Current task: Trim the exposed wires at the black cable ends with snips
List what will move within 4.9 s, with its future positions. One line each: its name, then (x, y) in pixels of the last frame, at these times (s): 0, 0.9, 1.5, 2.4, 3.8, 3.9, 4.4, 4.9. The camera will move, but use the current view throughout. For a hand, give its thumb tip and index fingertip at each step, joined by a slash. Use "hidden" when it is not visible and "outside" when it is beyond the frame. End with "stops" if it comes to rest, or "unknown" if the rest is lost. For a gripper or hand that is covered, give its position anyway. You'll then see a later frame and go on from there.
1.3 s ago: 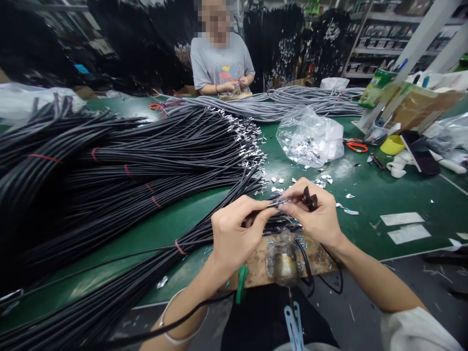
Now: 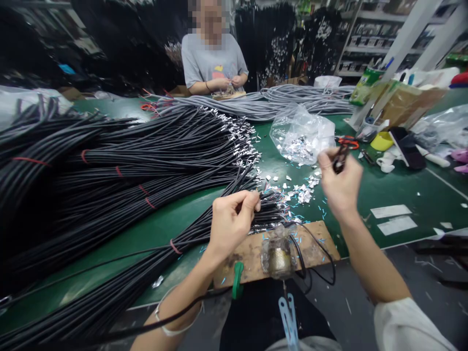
dark thread snips: hidden (300, 198) (298, 199) (296, 201) (274, 214) (270, 215) (280, 205) (295, 202)
black cable with exposed wires: hidden hidden hidden hidden (231, 195) (230, 194) (236, 174) (253, 190)
left hand: (260, 195)/(258, 217) (261, 198)/(260, 218) (263, 198)/(261, 218) (261, 198)/(261, 216) (232, 197)/(232, 194) (229, 200)/(229, 195) (235, 180)/(231, 166) (256, 193)/(258, 182)

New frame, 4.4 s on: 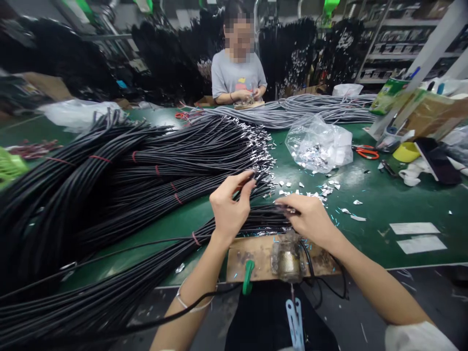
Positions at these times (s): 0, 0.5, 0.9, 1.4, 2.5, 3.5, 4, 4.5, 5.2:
dark thread snips: (290, 211) (305, 209) (303, 207) (303, 208) (321, 211) (306, 211) (308, 206) (303, 208) (304, 208)
black cable with exposed wires: (252, 178) (267, 194) (268, 197) (270, 197) (277, 208) (277, 204) (273, 202) (268, 197) (269, 199)
left hand: (251, 183)/(248, 171) (269, 197)/(272, 187) (269, 197)/(268, 197) (269, 196)/(272, 200) (280, 203)/(275, 222) (276, 203)/(276, 219) (272, 204)/(273, 205) (268, 203)/(269, 204) (269, 204)/(269, 203)
right hand: (286, 209)/(275, 207) (289, 202)/(279, 182) (283, 199)/(275, 190) (284, 199)/(275, 193) (306, 196)/(296, 184) (288, 203)/(280, 201) (285, 202)/(284, 209) (285, 200)/(274, 191) (284, 201)/(274, 197)

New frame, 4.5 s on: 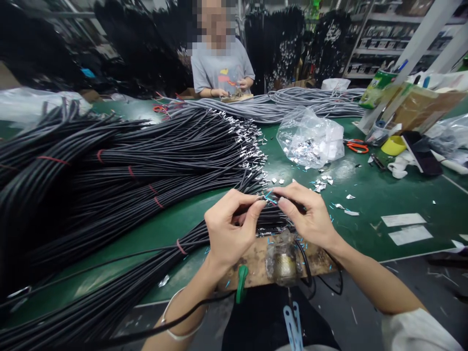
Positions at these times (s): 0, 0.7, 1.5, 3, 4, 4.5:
dark thread snips: (299, 208) (301, 208) (302, 209) (304, 192) (308, 194) (304, 207)
black cable with exposed wires: (260, 198) (262, 199) (262, 200) (273, 206) (269, 204) (260, 203)
left hand: (261, 203)/(262, 205) (262, 205)/(263, 204) (261, 200)/(263, 207) (271, 205)/(271, 213) (268, 205)/(268, 212) (259, 205)/(259, 208)
right hand: (279, 200)/(267, 190) (278, 201)/(267, 197) (280, 202)/(271, 195) (275, 203)/(283, 205) (280, 199)/(279, 202) (281, 200)/(267, 199)

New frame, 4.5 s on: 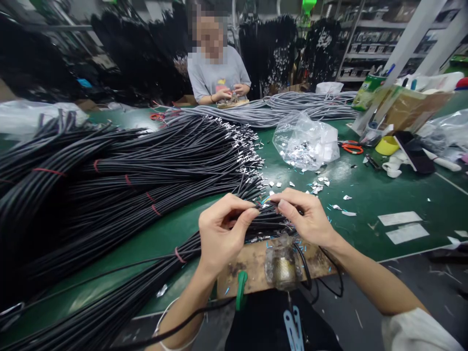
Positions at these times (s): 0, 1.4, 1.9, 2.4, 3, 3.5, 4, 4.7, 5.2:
dark thread snips: (300, 210) (301, 213) (296, 205) (295, 196) (292, 191) (305, 201) (298, 195) (290, 203) (292, 205)
black cable with exposed wires: (257, 207) (259, 206) (262, 207) (266, 210) stops
left hand: (256, 209)/(256, 213) (258, 206)/(261, 209) (263, 208)/(263, 216) (266, 211)/(266, 217) (265, 207)/(266, 218) (265, 211)/(265, 213) stops
right hand: (278, 204)/(264, 203) (279, 204)/(268, 200) (276, 206)/(277, 201) (272, 213)/(279, 209) (273, 201)/(278, 203) (280, 200)/(278, 202) (279, 206)/(276, 206) stops

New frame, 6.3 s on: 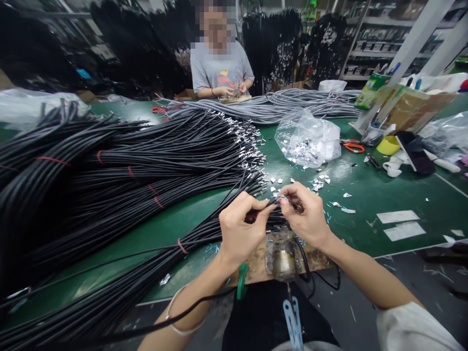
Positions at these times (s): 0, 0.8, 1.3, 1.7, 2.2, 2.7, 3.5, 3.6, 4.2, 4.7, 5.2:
dark thread snips: (295, 203) (299, 187) (299, 195) (305, 195) (309, 193) (297, 227) (301, 192) (301, 191) (307, 191) (311, 198) (282, 214)
left hand: (271, 204)/(268, 211) (268, 204)/(269, 214) (266, 204)/(268, 210) (268, 204)/(270, 210) (268, 204)/(268, 209) (266, 203)/(267, 210) (269, 207)/(268, 208) (270, 207)/(268, 205) (269, 211)/(274, 216) (268, 206)/(274, 204) (235, 194)/(235, 192)
right hand: (283, 202)/(279, 199) (279, 203)/(277, 203) (280, 201)/(277, 200) (280, 200)/(277, 200) (282, 199)/(279, 198) (281, 210)/(274, 206) (280, 197)/(277, 198) (279, 197)/(277, 199) (286, 193)/(279, 193) (297, 191)/(288, 190) (283, 212)/(282, 214)

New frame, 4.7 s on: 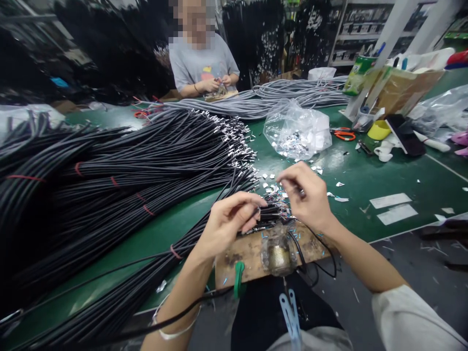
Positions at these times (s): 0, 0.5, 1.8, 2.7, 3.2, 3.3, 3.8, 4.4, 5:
dark thread snips: (298, 190) (276, 208) (282, 202) (291, 206) (287, 201) (290, 201) (291, 195) (273, 229) (287, 196)
black cable with exposed wires: hidden (230, 192) (250, 193) (255, 202) (257, 199) (260, 199) (259, 197) (254, 201) (254, 195)
left hand: (255, 203)/(263, 200) (226, 193)/(226, 191) (250, 193)/(248, 196) (255, 199)/(251, 223) (262, 200)/(262, 209) (264, 202)/(262, 207) (261, 198)/(258, 206) (259, 199)/(255, 220) (259, 197)/(263, 202)
right hand: (285, 184)/(275, 184) (277, 207)/(276, 209) (263, 196)/(253, 189) (274, 206)/(258, 193) (269, 198)/(261, 186) (270, 198)/(261, 186) (266, 194)/(264, 179) (272, 211)/(252, 210) (274, 193)/(263, 188)

